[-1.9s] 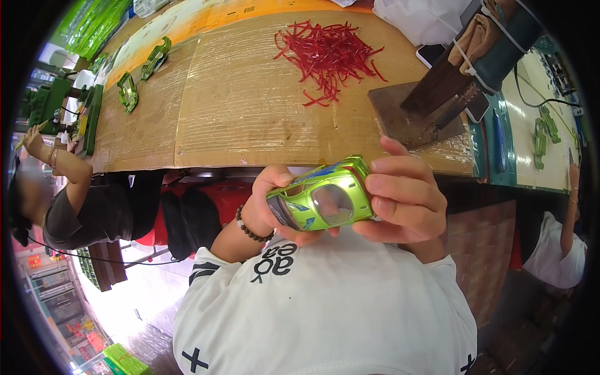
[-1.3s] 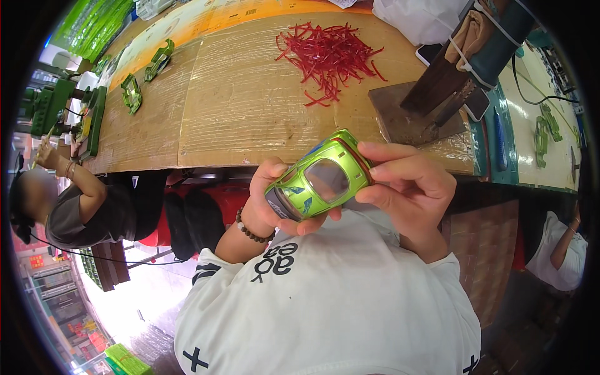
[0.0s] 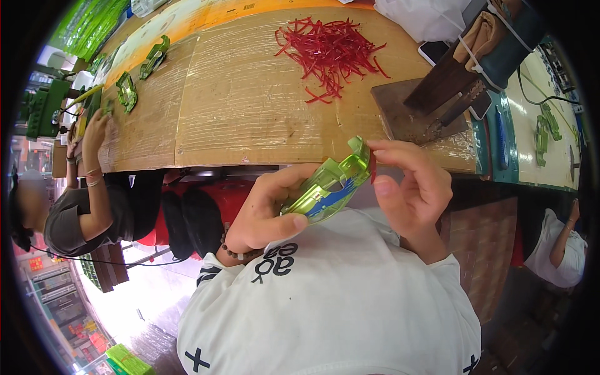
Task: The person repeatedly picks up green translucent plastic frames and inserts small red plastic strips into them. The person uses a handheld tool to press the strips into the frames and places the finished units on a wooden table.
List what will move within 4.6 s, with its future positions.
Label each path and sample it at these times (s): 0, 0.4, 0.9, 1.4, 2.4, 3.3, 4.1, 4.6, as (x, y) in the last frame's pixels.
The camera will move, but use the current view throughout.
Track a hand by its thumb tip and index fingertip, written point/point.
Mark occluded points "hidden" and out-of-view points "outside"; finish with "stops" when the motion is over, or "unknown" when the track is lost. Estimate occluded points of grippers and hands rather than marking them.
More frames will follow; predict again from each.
green toy car shell: (328, 186) (332, 173) (335, 171) (353, 165) (501, 143) (495, 145) (506, 145) (507, 146)
left hand: (301, 223)/(325, 171) (314, 220)/(316, 156) (314, 218)/(322, 154) (332, 212)/(329, 154) (406, 175)/(412, 126) (404, 184)/(419, 131) (400, 168)/(424, 119) (402, 169)/(426, 119)
right hand: (367, 177)/(381, 155) (359, 184)/(373, 147) (339, 190)/(367, 153) (327, 200)/(371, 140) (457, 141)/(421, 128) (456, 140)/(421, 127) (468, 133)/(446, 121) (470, 131)/(448, 121)

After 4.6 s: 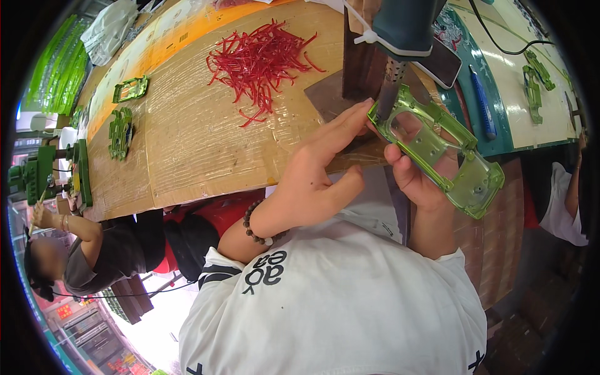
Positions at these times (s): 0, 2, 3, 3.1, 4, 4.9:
green toy car shell: (435, 152) (526, 89) stops
green toy car shell: (126, 132) (155, 132) (245, 200) (253, 205) (244, 196) (227, 214)
green toy car shell: (115, 135) (144, 118) (148, 125) stops
red plastic strip: hidden (249, 112) (263, 163) (272, 167) (250, 180) (254, 206)
left hand: (351, 173)/(369, 110) (183, 134)/(148, 119) (285, 224)/(254, 170) (285, 214)/(242, 168) (287, 220)/(254, 165) (286, 229)/(253, 173)
right hand: (437, 105)/(398, 104) (270, 124)/(261, 114) (272, 181)/(260, 151) (277, 191)/(265, 152) (255, 184)/(250, 159) (253, 238)/(247, 194)

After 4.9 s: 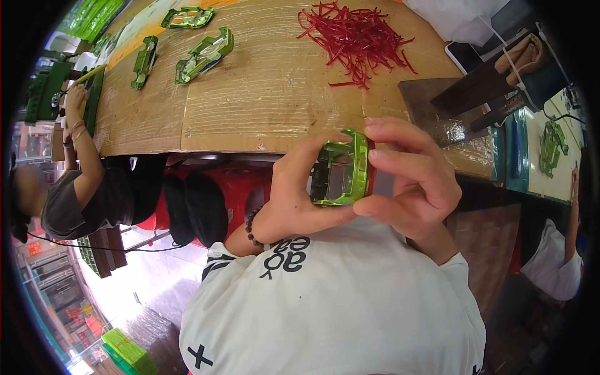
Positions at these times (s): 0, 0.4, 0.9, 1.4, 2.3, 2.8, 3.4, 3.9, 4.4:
green toy car shell: (339, 171) (343, 166) (459, 193) (500, 166) (503, 170) (500, 170) (510, 170) (506, 172) (507, 181)
left hand: (361, 206)/(345, 139) (363, 214)/(348, 145) (379, 258)/(401, 157) (432, 181)/(433, 116) (439, 201)/(451, 129) (436, 192)/(447, 125) (437, 190)/(447, 122) unknown
right hand: (349, 206)/(374, 156) (345, 211)/(374, 160) (454, 202)/(455, 162) (470, 138)/(451, 125) (475, 145)/(451, 129) (479, 144)/(457, 127) (498, 149)/(478, 125) (493, 147)/(477, 128) (493, 161)/(474, 143)

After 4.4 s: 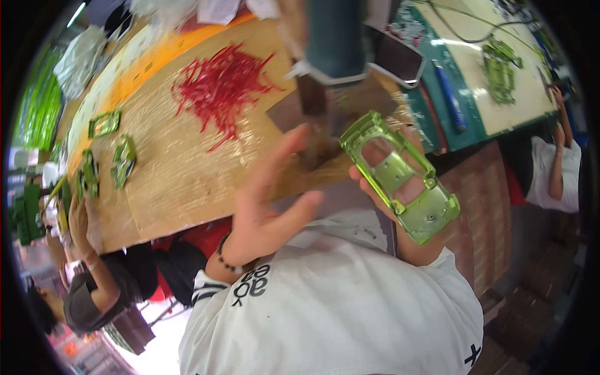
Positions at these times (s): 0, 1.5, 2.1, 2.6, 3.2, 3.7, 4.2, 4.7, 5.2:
green toy car shell: (400, 176) (486, 77) stops
green toy car shell: (123, 161) (158, 176) (168, 197) (173, 203) (178, 217) (197, 207) (199, 215) (207, 277) (217, 285)
red plastic strip: hidden hidden hidden (185, 169) (186, 211) (200, 208) (215, 204) (248, 264) (265, 269)
left hand: (313, 198)/(297, 135) (181, 183)/(149, 170) (197, 203)/(160, 185) (204, 220)/(174, 184) (225, 228)/(194, 183) (244, 220)/(212, 180) (247, 230)/(213, 183) (210, 282)/(267, 263) (208, 282)/(273, 273)
right hand: (417, 130)/(375, 129) (233, 151)/(226, 144) (240, 151)/(236, 146) (197, 172)/(175, 162) (197, 217)/(174, 202) (206, 221)/(189, 197) (226, 218)/(208, 197) (260, 264)/(231, 258) (280, 283)/(249, 277)

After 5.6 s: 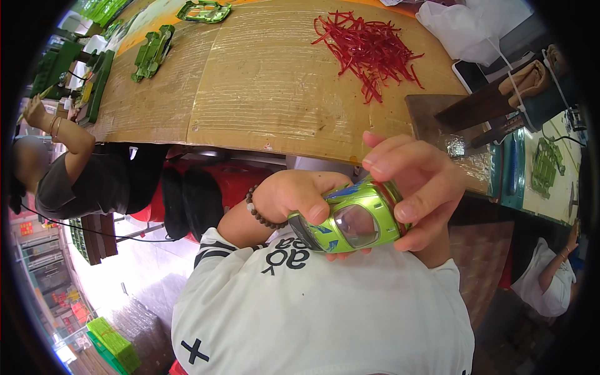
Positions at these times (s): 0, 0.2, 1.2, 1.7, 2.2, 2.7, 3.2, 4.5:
green toy car shell: (347, 218) (347, 219) (434, 209) (472, 186) (476, 188) (478, 190) stops
left hand: (310, 215)/(368, 235) (310, 217)/(366, 235) (387, 232)/(399, 163) (435, 184)/(440, 134) (434, 200)/(444, 140) (433, 206)/(449, 143) (435, 192)/(450, 131) (437, 186)/(456, 130)
right hand: (391, 244)/(399, 213) (391, 253)/(401, 221) (449, 177)/(423, 161) (470, 158)/(445, 141) (473, 159)/(444, 142) (473, 159)/(443, 144) (482, 162)/(457, 141) (489, 158)/(464, 139)

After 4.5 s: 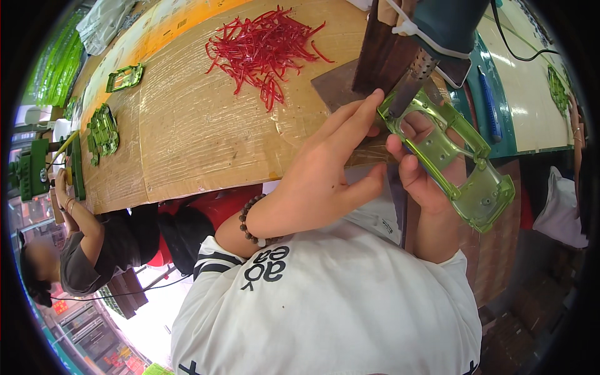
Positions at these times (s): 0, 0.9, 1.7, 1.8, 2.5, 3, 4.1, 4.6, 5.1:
green toy car shell: (444, 157) (524, 91) (531, 86) (530, 85) (508, 80) stops
green toy car shell: (125, 78) (125, 78) (125, 78) (125, 78) (94, 72) (209, 157) (244, 163) (259, 160) (271, 177)
green toy car shell: (110, 129) (104, 132) (133, 136) stops
green toy car shell: (100, 133) (93, 135) (115, 134) stops
green toy car shell: (93, 145) (85, 144) (101, 137) stops
red plastic strip: hidden hidden hidden hidden hidden hidden (231, 130) (238, 144) (246, 188)
left hand: (377, 171)/(379, 96) (105, 119)/(85, 123) (119, 89)/(111, 93) (109, 77)/(104, 86) (111, 54)/(97, 48) (206, 197)/(180, 161) (233, 204)/(215, 163) (255, 198)/(235, 160) (252, 229)/(248, 178)
right hand: (448, 109)/(400, 101) (529, 81)/(523, 77) (532, 74)/(534, 77) (534, 77)/(537, 82) (285, 130)/(274, 118) (262, 95)/(261, 91) (236, 149)/(229, 123) (243, 164)/(232, 122) (261, 181)/(235, 166)

